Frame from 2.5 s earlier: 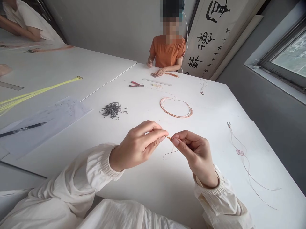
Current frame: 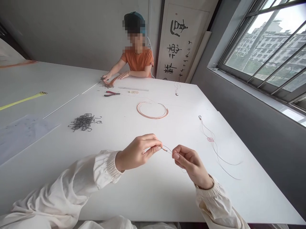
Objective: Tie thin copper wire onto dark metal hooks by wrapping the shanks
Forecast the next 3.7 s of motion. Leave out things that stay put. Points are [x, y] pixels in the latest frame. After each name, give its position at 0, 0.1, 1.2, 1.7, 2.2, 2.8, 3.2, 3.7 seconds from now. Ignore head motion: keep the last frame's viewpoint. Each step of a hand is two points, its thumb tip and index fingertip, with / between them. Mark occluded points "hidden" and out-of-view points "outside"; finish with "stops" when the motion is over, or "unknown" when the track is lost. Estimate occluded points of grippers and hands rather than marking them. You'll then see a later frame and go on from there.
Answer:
dark metal hook with thin copper wire: [164, 149] [166, 151] [202, 124] [210, 118] [200, 117] [198, 116] stops
left hand: [160, 148]/[165, 150] [163, 150]/[167, 152] [189, 225]/[201, 228] [159, 145]/[162, 147] [154, 140]/[157, 142] [154, 140]/[157, 143] [153, 139]/[157, 136] [146, 118]/[147, 113]

